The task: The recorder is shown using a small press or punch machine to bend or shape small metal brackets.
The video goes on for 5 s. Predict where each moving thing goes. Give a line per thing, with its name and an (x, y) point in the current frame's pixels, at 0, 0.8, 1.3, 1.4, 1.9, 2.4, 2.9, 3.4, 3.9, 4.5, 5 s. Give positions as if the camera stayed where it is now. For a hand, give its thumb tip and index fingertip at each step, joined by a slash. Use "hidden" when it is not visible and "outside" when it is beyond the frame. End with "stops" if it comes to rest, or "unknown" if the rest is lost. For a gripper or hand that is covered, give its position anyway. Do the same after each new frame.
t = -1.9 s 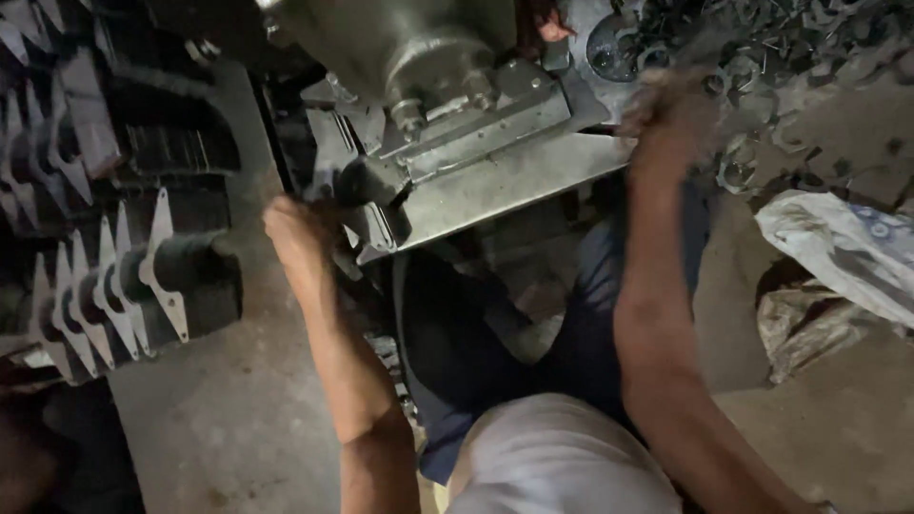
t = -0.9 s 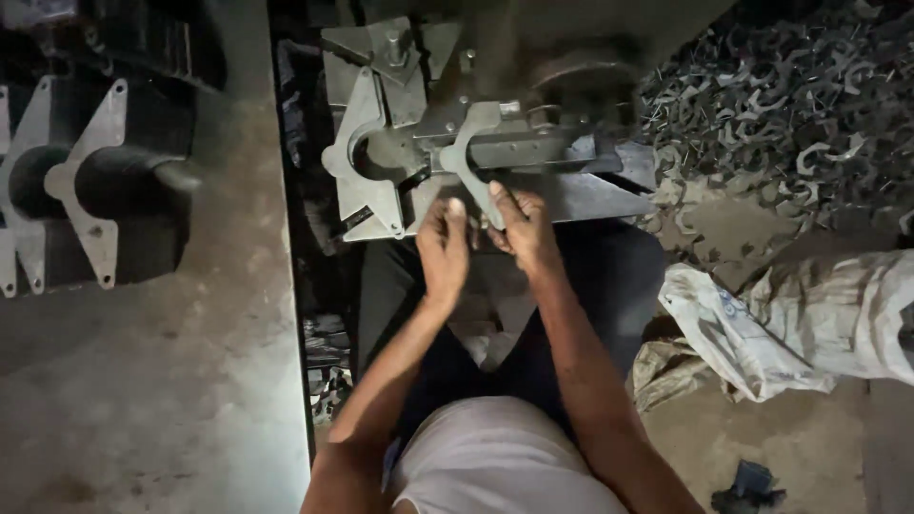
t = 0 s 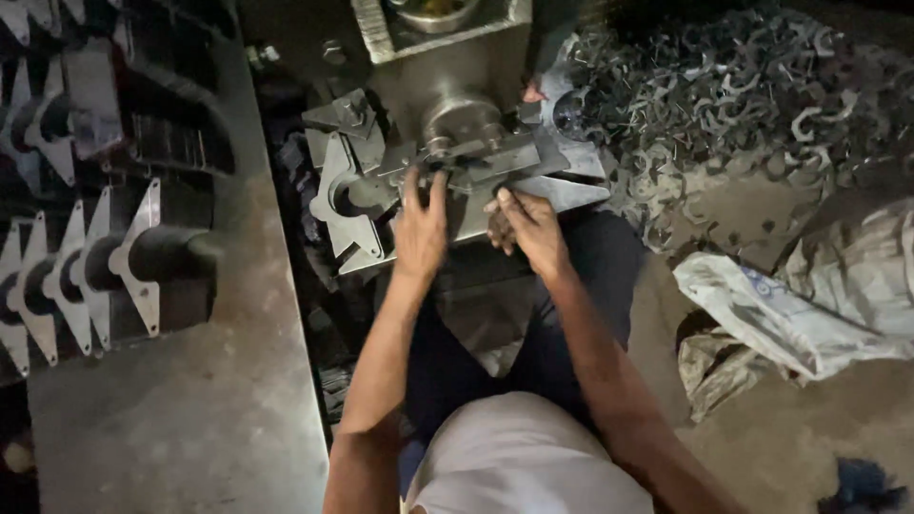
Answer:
curved metal bracket: (446, 167) (487, 145) (487, 145) (476, 149) (456, 145) (455, 157) (451, 159) (461, 163) (553, 168) hidden hidden
curved metal bracket: (324, 204) (324, 204) (324, 204) (324, 204) (324, 204) (324, 204) (324, 204) (324, 204) (316, 197) (424, 206) (419, 186)
left hand: (441, 207)/(431, 174) (453, 212)/(456, 206) (460, 213)/(459, 205) (460, 214)/(459, 206) (451, 175)/(464, 142) (427, 199)/(412, 190) (428, 194)/(428, 191) (425, 196)/(410, 179) (315, 205)/(298, 222) (431, 206)/(434, 223) (434, 221)/(444, 234)
right hand: (507, 192)/(489, 213) (467, 193)/(460, 184) (476, 199)/(457, 186) (468, 193)/(463, 167) (492, 186)/(504, 164) (490, 182)/(496, 161) (503, 173)/(498, 156) (498, 177)/(507, 159) (614, 159)/(584, 158) (475, 227)/(458, 246) (463, 200)/(459, 225)

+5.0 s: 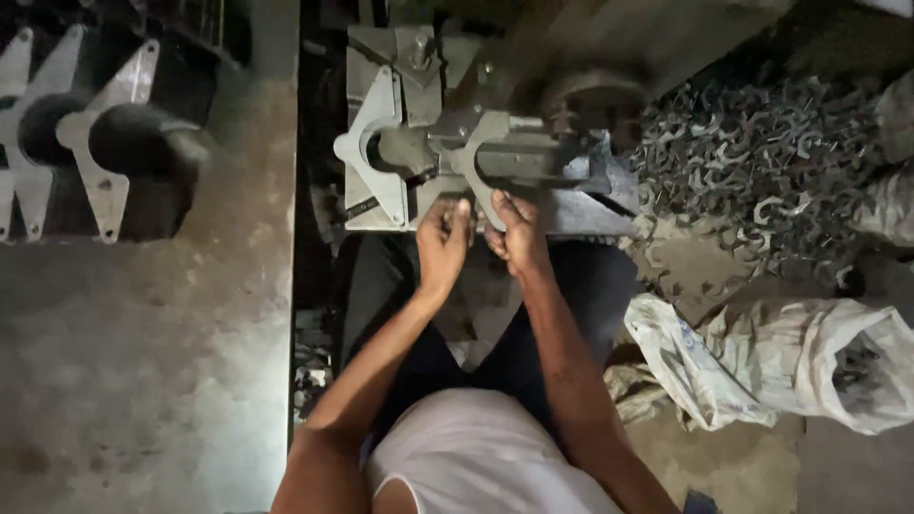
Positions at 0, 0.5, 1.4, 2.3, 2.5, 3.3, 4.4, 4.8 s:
curved metal bracket: (467, 161) (502, 171) (522, 150) (545, 153) (547, 151) (520, 152) (477, 148) hidden
curved metal bracket: (353, 147) (353, 147) (353, 147) (353, 147) (353, 147) (353, 147) (331, 141) (359, 151)
left hand: (465, 202)/(469, 218) (465, 217)/(457, 202) (455, 187)/(458, 173) (470, 210)/(476, 190) (494, 193)/(533, 169) (458, 181)/(454, 176) (323, 144)/(291, 155) (375, 159)/(359, 170)
right hand: (500, 190)/(486, 213) (519, 177)/(493, 193) (495, 216)/(482, 201) (516, 188)/(560, 143) (538, 190)/(569, 166) (540, 188)/(539, 163) (508, 179)/(511, 173) (675, 207)/(643, 196)

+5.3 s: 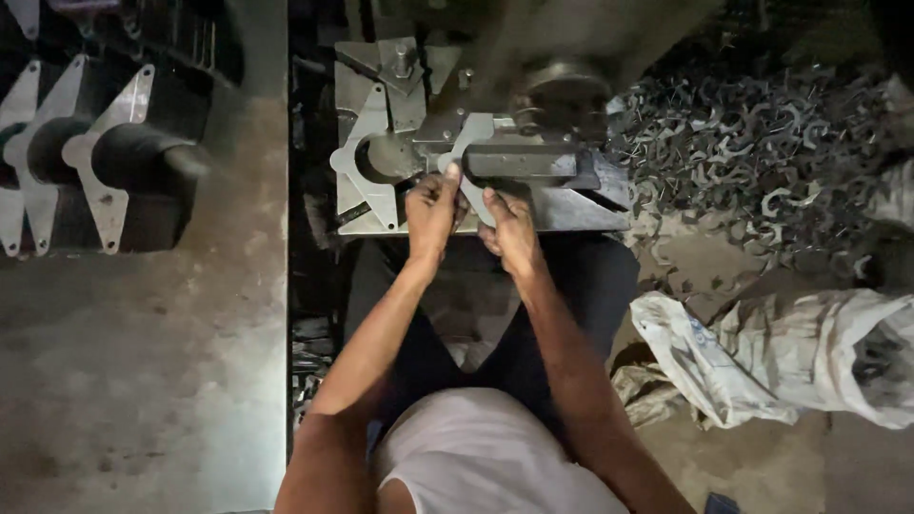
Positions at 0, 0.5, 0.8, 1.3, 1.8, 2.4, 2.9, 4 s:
curved metal bracket: (457, 164) (455, 157) (477, 164) (451, 186) (524, 140) (486, 148) (494, 128) (494, 154)
left hand: (452, 171)/(455, 196) (457, 194)/(454, 193) (476, 201)/(464, 172) (445, 182)/(447, 169) (459, 201)/(461, 189) (454, 215)/(458, 191) (474, 160)/(470, 127) (447, 175)/(450, 174)
right hand: (488, 195)/(473, 203) (493, 174)/(479, 194) (570, 177)/(516, 195) (527, 216)/(505, 207) (493, 192)/(487, 181) (490, 188)/(536, 136) (523, 185)/(537, 159) (518, 176)/(522, 169)

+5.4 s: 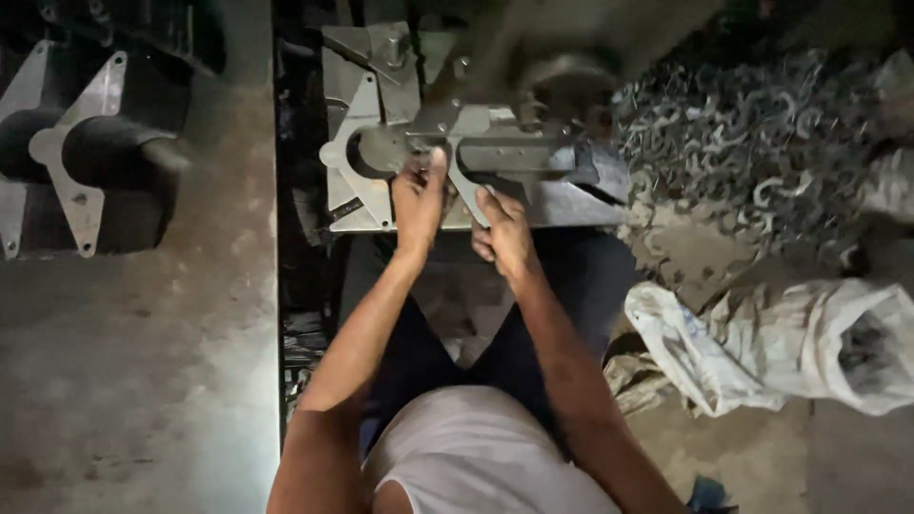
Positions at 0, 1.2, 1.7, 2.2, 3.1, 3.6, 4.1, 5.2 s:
curved metal bracket: (448, 157) (460, 185) (524, 134) (524, 134) (483, 137) (491, 141) (505, 157) hidden
curved metal bracket: (338, 153) (338, 153) (338, 153) (338, 153) (338, 153) (338, 153) (338, 153) (448, 186)
left hand: (439, 154)/(444, 171) (452, 174)/(454, 178) (463, 193)/(465, 185) (465, 195)/(466, 188) (449, 176)/(430, 150) (449, 177)/(454, 176) (464, 174)/(462, 168) (447, 178)/(440, 193)
right hand: (483, 187)/(472, 206) (542, 205)/(522, 194) (503, 184)/(493, 174) (497, 185)/(498, 162) (521, 183)/(528, 159) (535, 179)/(533, 156) (541, 174)/(550, 158) (495, 220)/(467, 235)

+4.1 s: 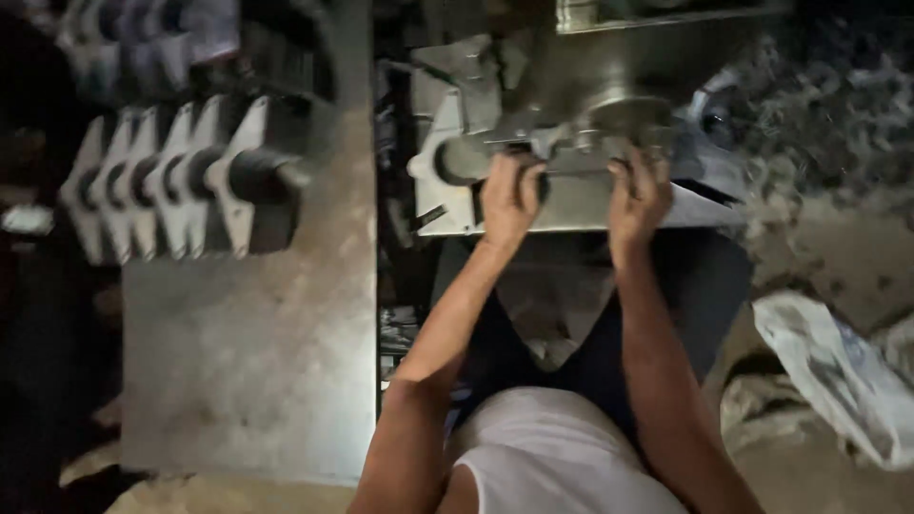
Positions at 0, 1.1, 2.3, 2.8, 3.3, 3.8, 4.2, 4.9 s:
curved metal bracket: (426, 164) (518, 181) (536, 154) (563, 145) (590, 125) (576, 135) (561, 138) (545, 139)
left hand: (533, 168)/(530, 161) (518, 173)/(512, 189) (532, 179)/(537, 160) (514, 186)/(518, 171) (519, 192)/(523, 183) (534, 214)/(549, 197) (550, 164)/(539, 146) (506, 173)/(506, 172)
right hand: (618, 162)/(627, 143) (570, 212)/(542, 228) (609, 197)/(574, 199) (546, 205)/(533, 200) (556, 187)/(546, 169) (588, 175)/(615, 149) (581, 179)/(605, 151) (598, 170)/(594, 156)

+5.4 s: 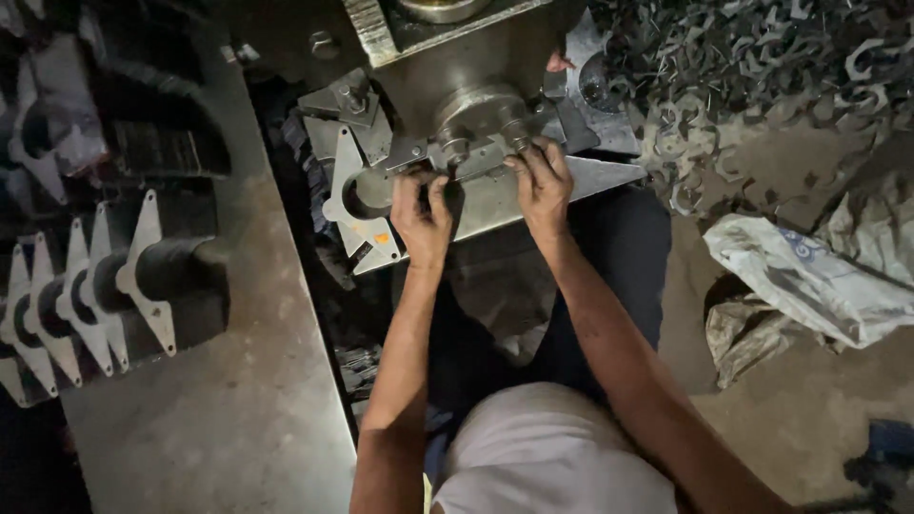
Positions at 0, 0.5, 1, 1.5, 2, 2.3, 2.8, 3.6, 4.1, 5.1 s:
curved metal bracket: (478, 146) (467, 184) hidden hidden hidden hidden hidden hidden hidden hidden
metal bracket with orange mark: (337, 207) (338, 182) (430, 198) (428, 166) (447, 162) (458, 152) (488, 133) (480, 136) (464, 130) (467, 143)
left hand: (435, 180)/(429, 182) (329, 190)/(313, 203) (429, 190)/(425, 212) (433, 187)/(436, 196) (459, 212)/(438, 192) (455, 180)/(454, 162) (446, 195)/(448, 182) (467, 201)/(463, 193) (457, 166)/(460, 137) (432, 192)/(426, 191)
right hand: (513, 160)/(519, 144) (517, 180)/(516, 157) (503, 205)/(490, 223) (475, 181)/(472, 206) (569, 151)/(521, 191) (539, 169)/(512, 174) (479, 201)/(464, 198) (480, 176)/(499, 122) (503, 179)/(511, 149) (511, 165)/(505, 148)

